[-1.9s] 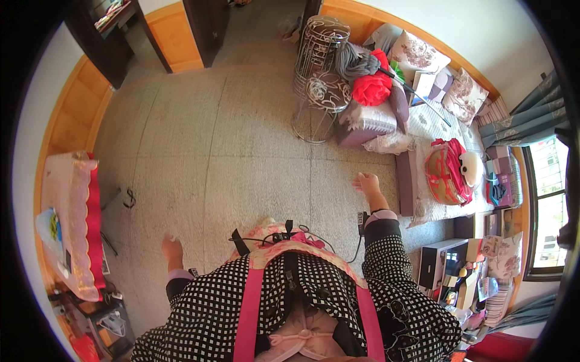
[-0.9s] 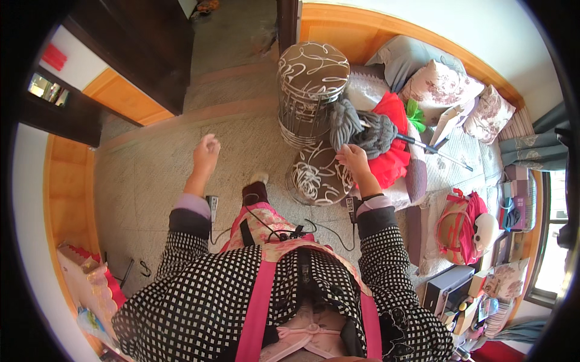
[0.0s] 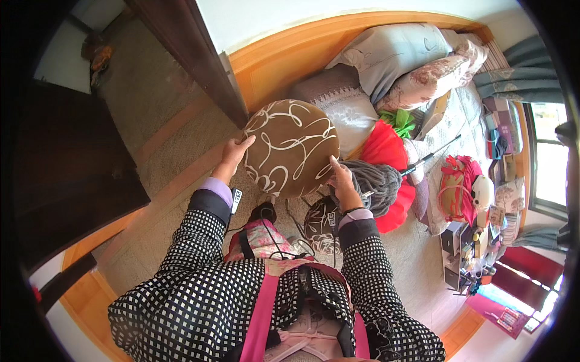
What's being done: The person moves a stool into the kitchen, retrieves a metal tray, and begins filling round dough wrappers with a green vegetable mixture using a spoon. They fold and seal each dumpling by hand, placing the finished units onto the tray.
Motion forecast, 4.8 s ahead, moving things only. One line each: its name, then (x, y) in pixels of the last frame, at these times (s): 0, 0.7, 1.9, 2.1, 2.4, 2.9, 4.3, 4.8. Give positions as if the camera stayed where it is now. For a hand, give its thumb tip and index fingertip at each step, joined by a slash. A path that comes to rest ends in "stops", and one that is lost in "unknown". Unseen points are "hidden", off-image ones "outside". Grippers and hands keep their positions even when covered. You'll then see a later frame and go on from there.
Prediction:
round stool with brown patterned seat: (290, 148) (329, 172) outside outside outside outside outside outside
left hand: (253, 139)/(250, 143) (213, 148)/(239, 128) (407, 351)/(403, 345) (398, 346)/(394, 342) (398, 356)/(392, 352) outside (425, 313)/(426, 311) (429, 354)/(429, 353)
right hand: (332, 158)/(328, 165) (415, 185)/(392, 163) outside outside outside outside outside outside

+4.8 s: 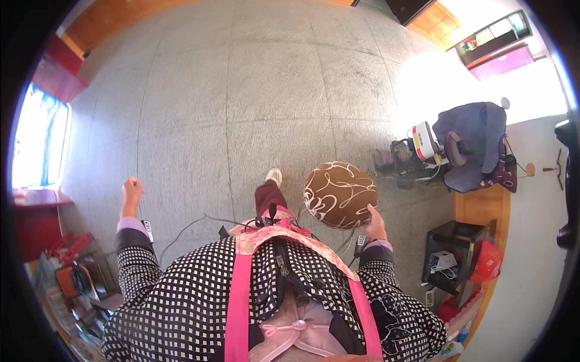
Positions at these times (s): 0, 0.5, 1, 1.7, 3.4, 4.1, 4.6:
round stool with brown patterned seat: (340, 195) (351, 146) (370, 116) (407, 78) (451, 83) (466, 91) (480, 101)
left hand: (138, 185)/(139, 190) (162, 161)/(164, 163) (221, 43)/(220, 45) (287, 26)/(285, 26) (434, 32)/(434, 32) (438, 41)/(438, 42) (485, 83)/(485, 83)
right hand: (369, 207)/(365, 205) (366, 160)/(364, 163) (389, 122)/(385, 132) (420, 84)/(416, 91) (458, 87)/(455, 90) (471, 94)/(469, 96) (484, 104)/(482, 106)

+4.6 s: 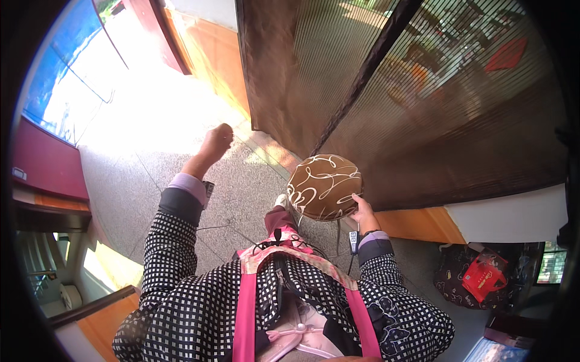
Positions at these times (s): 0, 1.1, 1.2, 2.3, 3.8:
round stool with brown patterned seat: (324, 187) (374, 98) (371, 97) (325, 10) outside
left hand: (231, 136)/(231, 136) (298, 14)/(289, 7) (288, 18)/(279, 11) (258, 6)/(255, 4) outside/(246, 0)
right hand: (352, 193)/(350, 195) (385, 108)/(383, 110) (382, 106)/(381, 108) (341, 12)/(340, 17) outside

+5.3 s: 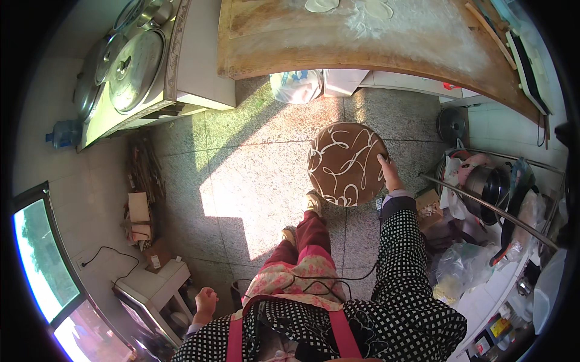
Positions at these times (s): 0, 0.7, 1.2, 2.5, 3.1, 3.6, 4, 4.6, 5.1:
left hand: (212, 293)/(213, 292) (201, 208)/(202, 207) (226, 47)/(227, 46) (182, 280)/(183, 280) (251, 349)/(251, 349) (281, 352)/(282, 352) (290, 360)/(291, 360) outside outside
right hand: (377, 155)/(380, 156) (388, 83)/(391, 78) (397, 56)/(401, 54) (306, 29)/(305, 26) (126, 278)/(127, 275) (165, 338)/(163, 337) outside/(188, 360) outside outside

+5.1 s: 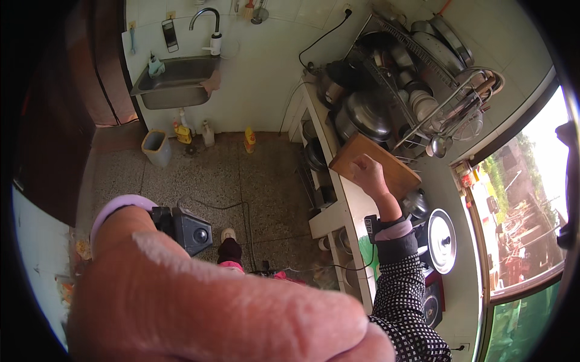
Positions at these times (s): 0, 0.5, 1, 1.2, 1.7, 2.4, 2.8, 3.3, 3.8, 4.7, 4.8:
rectangular metal tray: hidden (388, 17) (388, 17) (389, 18) (380, 6) (307, 71) (319, 156) outside outside hidden hidden
right hand: (350, 166)/(352, 166) (366, 58)/(371, 57) (380, 15)/(386, 10) (383, 16)/(386, 15) (381, 12)/(384, 11) (324, 110)/(325, 103) (295, 225)/(300, 219) outside outside unknown

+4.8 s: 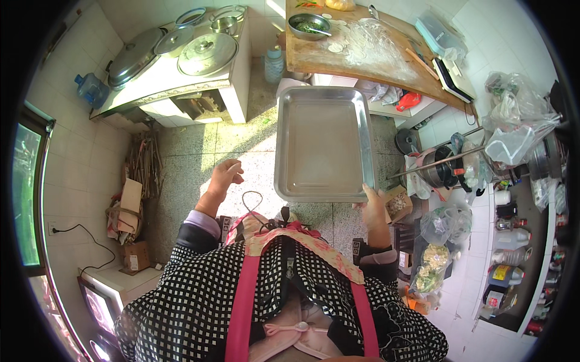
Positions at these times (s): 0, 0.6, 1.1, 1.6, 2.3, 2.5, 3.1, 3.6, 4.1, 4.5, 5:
rectangular metal tray: (324, 144) (289, 68) (242, 77) (240, 82) (324, 33) (380, 36) (395, 71) (391, 49) stops
round dough wrapper: hidden hidden (333, 52) (333, 52) (333, 52) (333, 52) (333, 52) (330, 52) (325, 53) (304, 63) (304, 65)
metal bowl of green vegetable filling: (309, 26) (309, 26) (309, 26) (309, 26) (309, 26) (309, 26) (309, 26) (309, 26) (309, 26) (309, 26) (299, 41)
left hand: (240, 165)/(241, 164) (214, 115)/(221, 119) (220, 95)/(220, 97) (228, 100)/(227, 101) (300, 43)/(302, 43) (329, 51)/(326, 49) (326, 57)/(318, 54) (328, 58)/(321, 57) (316, 55)/(314, 58) (298, 69)/(296, 69) (295, 72)/(295, 72)
right hand: (366, 184)/(360, 186) (330, 89)/(327, 94) (293, 58)/(286, 70) (303, 55)/(301, 61) (364, 43)/(360, 42) (409, 59)/(407, 57) (419, 90)/(419, 95) (385, 49)/(387, 50) (333, 45)/(329, 35) (324, 32)/(324, 33) (321, 40)/(319, 44)

